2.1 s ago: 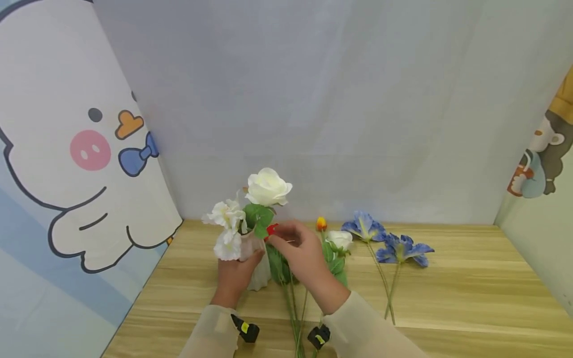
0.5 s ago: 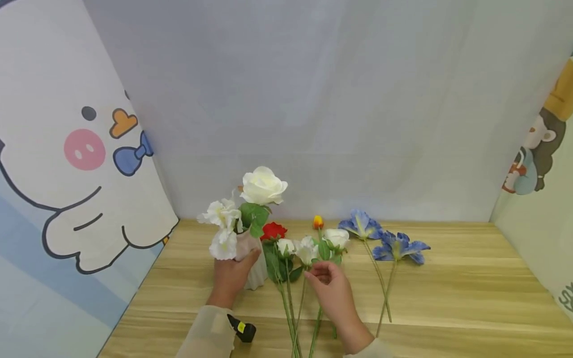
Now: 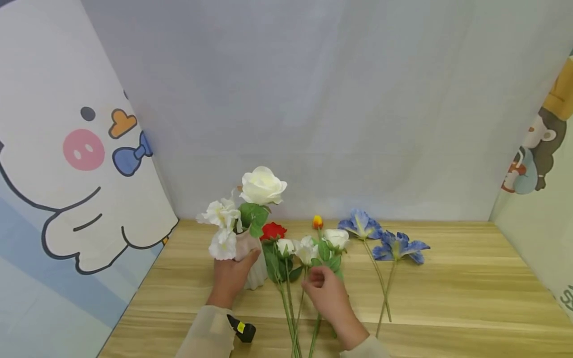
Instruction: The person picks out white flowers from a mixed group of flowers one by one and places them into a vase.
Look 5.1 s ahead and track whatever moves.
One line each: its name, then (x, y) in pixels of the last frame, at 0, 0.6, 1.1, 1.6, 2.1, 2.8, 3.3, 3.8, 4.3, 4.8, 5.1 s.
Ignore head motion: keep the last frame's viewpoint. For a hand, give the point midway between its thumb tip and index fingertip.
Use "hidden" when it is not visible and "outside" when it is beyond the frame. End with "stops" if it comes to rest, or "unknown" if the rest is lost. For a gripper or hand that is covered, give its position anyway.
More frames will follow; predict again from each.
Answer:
white iris with long stem: (306, 252) (306, 251) (307, 251) (310, 242) (306, 237) (303, 229) (308, 228) (319, 218) (322, 207) (340, 198) (351, 193)
right hand: (301, 268) (300, 272) (302, 274) (303, 266) (299, 261) (296, 254) (292, 253) (298, 242) (297, 232) (307, 219) (312, 212)

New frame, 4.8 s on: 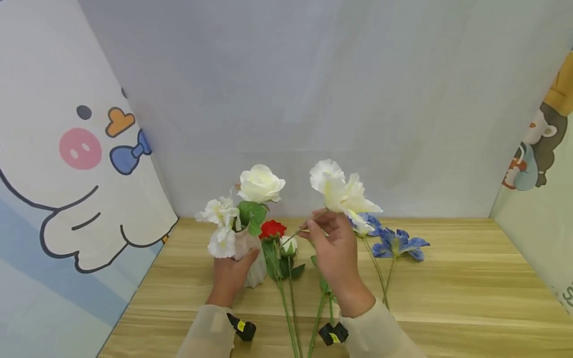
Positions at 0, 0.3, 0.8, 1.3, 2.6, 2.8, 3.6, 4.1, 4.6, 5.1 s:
white iris with long stem: (339, 196) (350, 191) (353, 185) (359, 178) (325, 180) (315, 183) (299, 192) (291, 192) (277, 202) (267, 200)
right hand: (306, 217) (310, 210) (312, 204) (315, 194) (288, 198) (281, 201) (267, 207) (260, 204) (250, 219) (248, 218)

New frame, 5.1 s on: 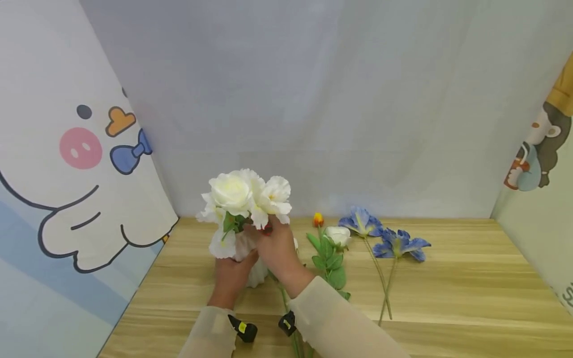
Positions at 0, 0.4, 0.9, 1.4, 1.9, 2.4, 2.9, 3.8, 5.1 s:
right hand: (249, 218) (257, 203) (254, 209) (251, 211) (256, 219) (285, 236) (309, 249) (320, 282) (317, 306)

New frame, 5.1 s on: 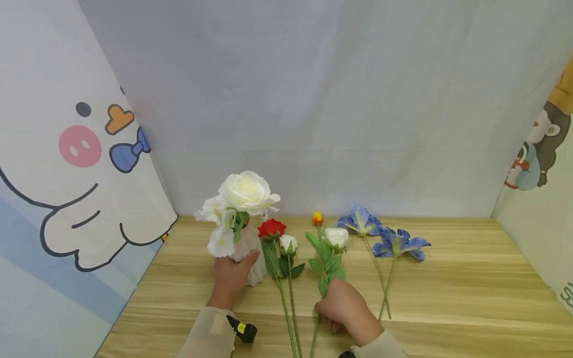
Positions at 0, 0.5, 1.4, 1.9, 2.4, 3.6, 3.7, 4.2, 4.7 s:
half-open white rose with long leafy stem: (330, 259) (324, 253) (323, 244) (321, 237) (323, 229) (311, 204) (312, 204) (321, 195) (323, 179)
right hand: (317, 306) (313, 294) (315, 271) (311, 269) (309, 263) (291, 247) (291, 246) (290, 230) (289, 215)

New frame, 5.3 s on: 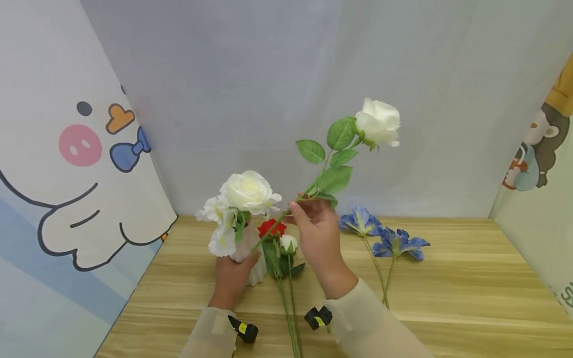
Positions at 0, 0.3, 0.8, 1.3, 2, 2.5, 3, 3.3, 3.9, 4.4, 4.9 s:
half-open white rose with long leafy stem: (332, 168) (337, 162) (345, 163) (331, 173) (302, 188) (296, 190) (288, 190) (282, 190) (270, 180) stops
right hand: (290, 200) (291, 192) (293, 187) (282, 194) (264, 204) (260, 209) (257, 210) (254, 212) (251, 215) (254, 216) (257, 207)

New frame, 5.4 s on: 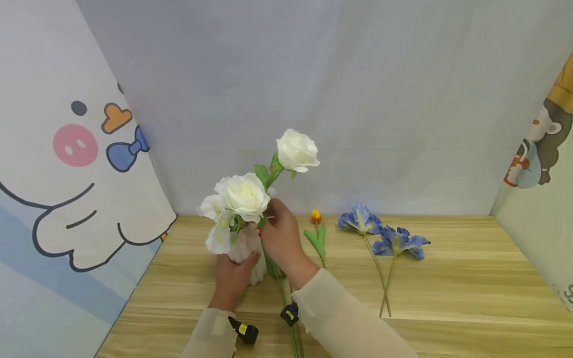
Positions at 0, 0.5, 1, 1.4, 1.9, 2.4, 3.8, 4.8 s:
half-open white rose with long leafy stem: (269, 179) (266, 173) (260, 172) (253, 182) (254, 175) stops
right hand: (257, 207) (254, 201) (251, 206) (245, 217) (253, 223) (269, 232) (289, 270) (287, 272)

